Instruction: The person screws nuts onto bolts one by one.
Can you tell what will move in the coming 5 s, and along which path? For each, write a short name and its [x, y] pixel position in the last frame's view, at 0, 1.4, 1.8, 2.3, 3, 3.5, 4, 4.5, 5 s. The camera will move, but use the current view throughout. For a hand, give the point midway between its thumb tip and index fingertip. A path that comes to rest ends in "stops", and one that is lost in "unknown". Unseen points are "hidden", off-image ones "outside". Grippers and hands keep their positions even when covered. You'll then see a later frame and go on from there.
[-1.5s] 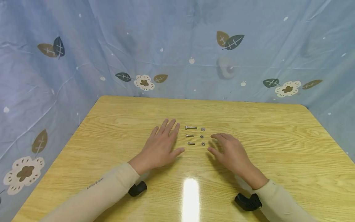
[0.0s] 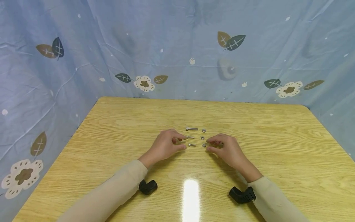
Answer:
short silver bolt: [192, 145] [192, 146] [192, 146] [195, 142] [197, 139] stops
small silver hex nut: [204, 146] [204, 145] [204, 145] [202, 142] [202, 138] stops
left hand: [188, 144] [191, 147] [190, 147] [193, 145] [194, 142] [197, 139] stops
right hand: [208, 147] [204, 147] [204, 146] [203, 143] [204, 138] stops

